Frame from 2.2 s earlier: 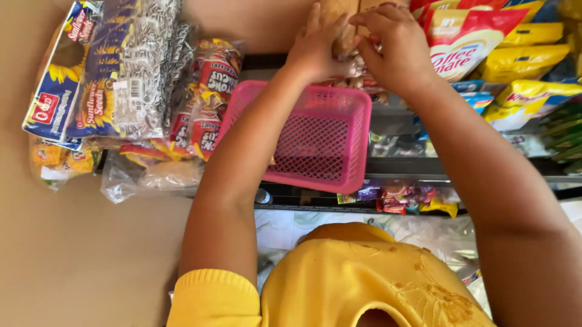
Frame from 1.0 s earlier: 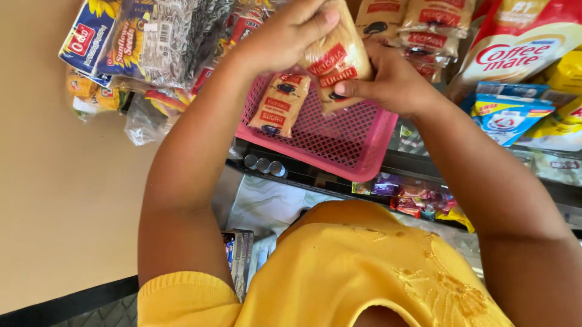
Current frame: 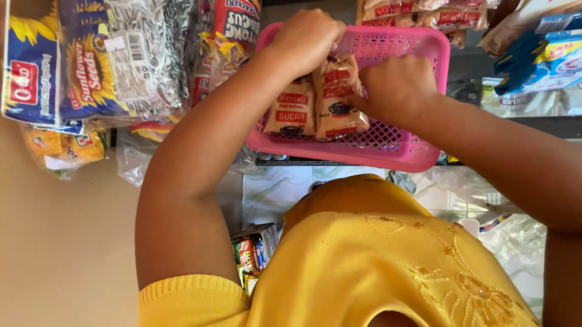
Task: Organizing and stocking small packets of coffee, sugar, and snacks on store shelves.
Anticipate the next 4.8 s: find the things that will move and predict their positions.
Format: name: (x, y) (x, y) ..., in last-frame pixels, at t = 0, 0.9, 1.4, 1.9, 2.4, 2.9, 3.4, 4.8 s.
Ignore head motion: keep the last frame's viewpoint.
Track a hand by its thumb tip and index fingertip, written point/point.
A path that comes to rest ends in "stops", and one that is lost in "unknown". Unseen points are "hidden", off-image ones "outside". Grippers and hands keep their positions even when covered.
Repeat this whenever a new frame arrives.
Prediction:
Victoria brown sugar packet: (339, 96) (360, 96) (407, 106) (407, 106) (407, 106) (339, 90) (339, 93) (333, 104)
Victoria brown sugar packet: outside outside outside outside (456, 56) (386, 78) (376, 87) (384, 101)
left hand: (332, 42)/(330, 43) (314, 121)/(347, 42) outside outside (391, 113)/(397, 0) (328, 115)/(347, 58) (332, 126)/(343, 63) (348, 113)/(348, 82)
right hand: (349, 104)/(376, 94) (346, 124)/(329, 70) (470, 1)/outside outside (424, 29)/outside (390, 61)/outside (384, 77)/(377, 39) (367, 102)/(365, 84)

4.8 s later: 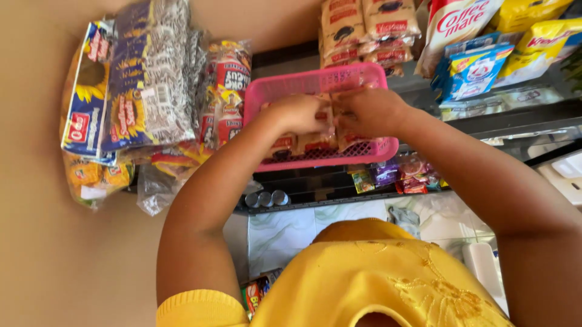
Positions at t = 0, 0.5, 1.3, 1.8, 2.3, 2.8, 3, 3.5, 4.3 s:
Victoria brown sugar packet: (316, 129) (334, 139) (334, 139) (334, 139) (334, 139) (334, 139) (334, 139) (334, 139) hidden
Victoria brown sugar packet: (355, 120) (372, 128) stops
Victoria brown sugar packet: (342, 23) (355, 31) (346, 35) (294, 135) (290, 150) (298, 141) (293, 139) (290, 135) (279, 135)
left hand: (330, 135)/(329, 115) (355, 22)/(335, 17) (337, 24)/(322, 13) (287, 127)/(276, 107) (277, 127)/(277, 119) (298, 143)/(285, 114) (292, 147)/(280, 114) (301, 144)/(294, 108) (398, 22)/(386, 21)
right hand: (343, 125)/(341, 113) (390, 56)/(392, 30) (380, 66)/(385, 10) (307, 132)/(302, 100) (305, 151)/(291, 126) (304, 159)/(291, 124) (304, 144)/(296, 107) (310, 140)/(304, 98) (426, 50)/(430, 26)

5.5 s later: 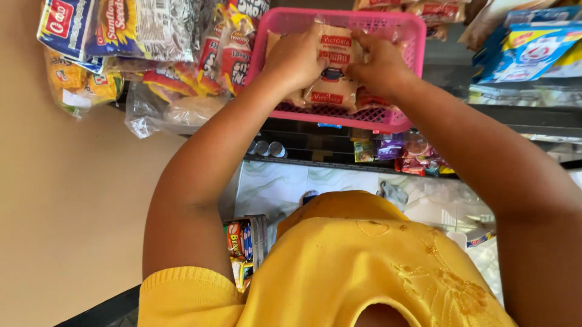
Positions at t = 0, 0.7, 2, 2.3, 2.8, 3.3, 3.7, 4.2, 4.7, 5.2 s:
Victoria brown sugar packet: (334, 67) (338, 52) hidden (419, 100) stops
Victoria brown sugar packet: hidden hidden outside outside (458, 35) (423, 71) (424, 79) (418, 89) (412, 102) (420, 114)
left hand: (326, 58)/(319, 24) (328, 69)/(329, 40) outside outside outside (388, 63)/(383, 62) (387, 74)/(381, 70) (382, 71)/(370, 42) (380, 55)/(362, 55) (379, 56)/(356, 72)
right hand: (346, 71)/(354, 32) (335, 82)/(342, 54) (442, 12)/outside (445, 20)/outside (455, 27)/outside (422, 73)/(432, 35) (420, 79)/(417, 62) (392, 75)/(406, 48) (379, 69)/(396, 64) (374, 74)/(380, 73)

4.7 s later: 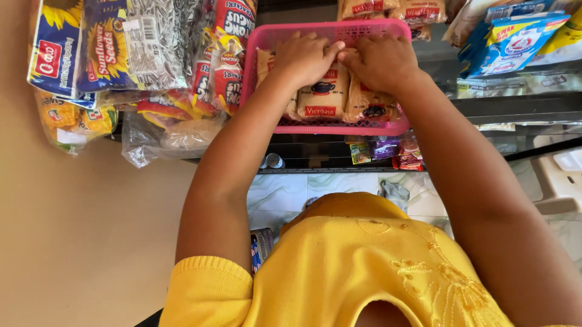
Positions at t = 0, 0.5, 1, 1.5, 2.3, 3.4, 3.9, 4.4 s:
Victoria brown sugar packet: (371, 91) (373, 105) stops
Victoria brown sugar packet: (366, 6) (366, 6) (366, 6) (366, 6) (366, 6) (366, 6) (366, 6) outside
left hand: (340, 43)/(326, 44) (339, 44)/(320, 63) (322, 46)/(296, 68) (325, 42)/(303, 67) (332, 53)/(323, 62) (337, 58)/(325, 68) (333, 57)/(323, 64) outside
right hand: (341, 57)/(362, 50) (335, 64)/(345, 61) (340, 59)/(347, 57) (337, 70)/(344, 57) (335, 70)/(337, 54) (335, 66)/(345, 69) (331, 61)/(356, 72) (384, 17)/(378, 22)

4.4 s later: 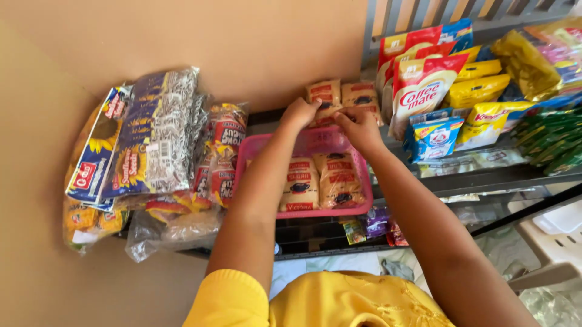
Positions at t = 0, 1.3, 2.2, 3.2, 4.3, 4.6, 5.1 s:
Victoria brown sugar packet: (324, 100) (237, 140) (246, 154) (250, 158) stops
Victoria brown sugar packet: (361, 100) (361, 100) (361, 100) (361, 100) (336, 87) (319, 91) (325, 125)
left hand: (322, 100)/(307, 104) (266, 128)/(264, 119) (268, 152)/(268, 138) (288, 133)/(288, 120) (337, 86)/(336, 86) (318, 81)/(315, 80) (322, 118)/(325, 110)
right hand: (336, 115)/(334, 118) (285, 142)/(276, 110) (302, 147)/(296, 133) (320, 122)/(320, 113) (345, 119)/(345, 102) (343, 112)/(341, 95) (331, 126)/(334, 105)

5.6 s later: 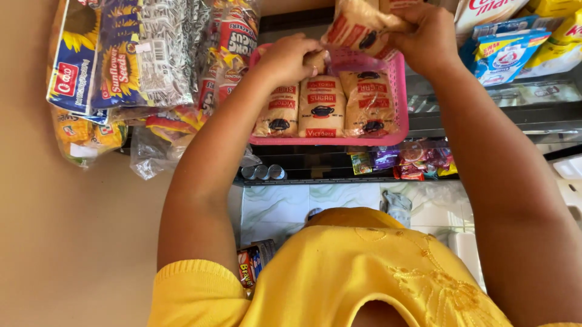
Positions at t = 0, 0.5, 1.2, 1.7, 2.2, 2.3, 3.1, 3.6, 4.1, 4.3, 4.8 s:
Victoria brown sugar packet: (305, 64) (310, 63) (317, 63) (320, 30) (298, 20) (297, 26) (309, 28) (293, 52) (292, 39) (299, 30) (299, 30)
Victoria brown sugar packet: (362, 29) (359, 42) (369, 36) (379, 77) (374, 48) (370, 48) (347, 58) (347, 58) (338, 45) (339, 48) (311, 20)
left hand: (316, 74)/(320, 49) (317, 73)/(327, 53) (321, 71)/(327, 51) (311, 16)/(300, 2) outside outside/(282, 1) (300, 17)/(296, 3) (286, 34)/(285, 16) (305, 41)/(303, 9) (328, 13)/outside outside
right hand: (385, 38)/(390, 14) (377, 47)/(380, 29) (387, 44)/(393, 25) (395, 66)/(397, 66) (405, 36)/(400, 25) (395, 33)/(388, 26) (344, 42)/(349, 40) (328, 37)/(311, 29) (337, 46)/(335, 15) (339, 39)/(343, 3) (405, 35)/(395, 14)

